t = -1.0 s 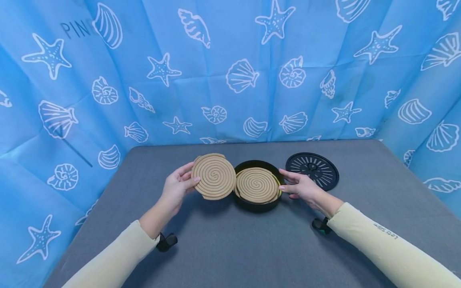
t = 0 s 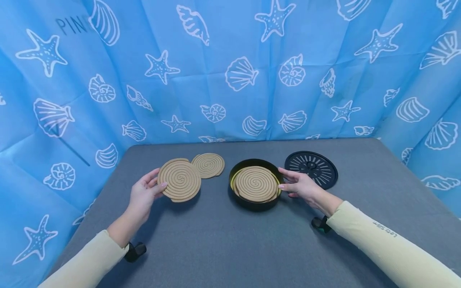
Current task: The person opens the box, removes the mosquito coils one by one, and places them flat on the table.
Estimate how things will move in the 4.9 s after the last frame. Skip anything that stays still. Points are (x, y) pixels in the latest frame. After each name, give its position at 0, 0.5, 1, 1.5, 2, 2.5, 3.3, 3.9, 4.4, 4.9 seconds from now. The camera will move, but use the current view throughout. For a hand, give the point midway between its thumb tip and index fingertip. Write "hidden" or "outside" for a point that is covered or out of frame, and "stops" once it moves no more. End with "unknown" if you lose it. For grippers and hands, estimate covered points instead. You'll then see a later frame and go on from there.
tan spiral mosquito coil: (179, 180) (168, 176) (166, 165) (167, 166) (168, 168) stops
left hand: (167, 175) (157, 170) (155, 162) (156, 163) (153, 168) (146, 168) (156, 170) (179, 174) (197, 181) (213, 183)

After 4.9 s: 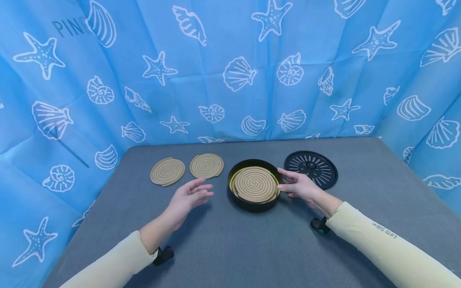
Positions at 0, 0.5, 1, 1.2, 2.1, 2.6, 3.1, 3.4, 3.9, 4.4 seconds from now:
left hand: (211, 184) (223, 182) (232, 174) (238, 171) (252, 167) (252, 166) (248, 163) (251, 165) (255, 171) (254, 169)

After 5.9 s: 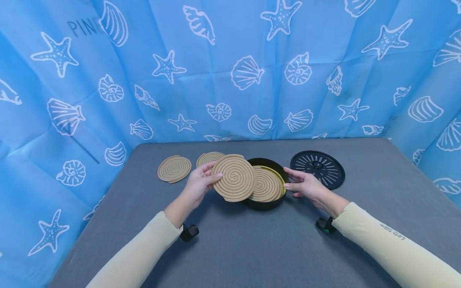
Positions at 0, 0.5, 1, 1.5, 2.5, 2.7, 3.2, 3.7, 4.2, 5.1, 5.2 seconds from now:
tan spiral mosquito coil: (233, 178) (214, 181) (189, 180) (171, 179) (132, 174) (130, 174) (131, 176) (133, 174) stops
left hand: (225, 167) (204, 171) (177, 172) (160, 173) (122, 171) (121, 172) (122, 175) (120, 174) (109, 175) (126, 171) (131, 171)

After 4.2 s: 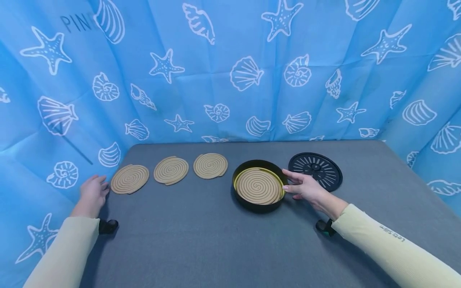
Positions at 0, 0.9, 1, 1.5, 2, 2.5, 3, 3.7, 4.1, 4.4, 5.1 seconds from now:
left hand: (102, 177) (122, 173) (126, 172) (150, 173) (181, 181) (207, 183) (231, 185) (254, 169) stops

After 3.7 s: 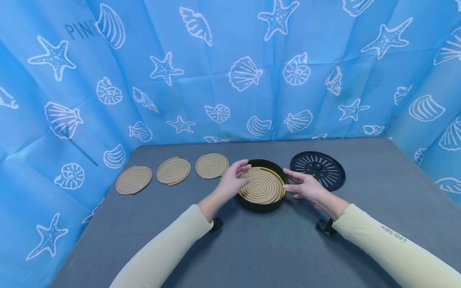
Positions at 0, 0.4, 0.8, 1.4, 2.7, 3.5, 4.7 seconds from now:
tan spiral mosquito coil: (260, 186) (260, 186) (260, 186) (263, 185) (263, 183) (257, 177) (218, 186)
left hand: (254, 169) (254, 169) (253, 169) (255, 167) (260, 172) (252, 167) (209, 177)

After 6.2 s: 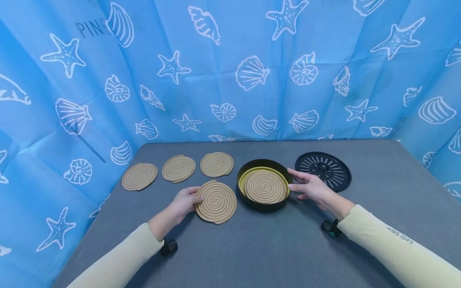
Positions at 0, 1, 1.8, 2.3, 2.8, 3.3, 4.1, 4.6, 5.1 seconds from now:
left hand: (207, 193) (203, 178) (236, 173) (250, 170) (258, 171) (259, 171) (260, 169) (260, 169) (262, 173)

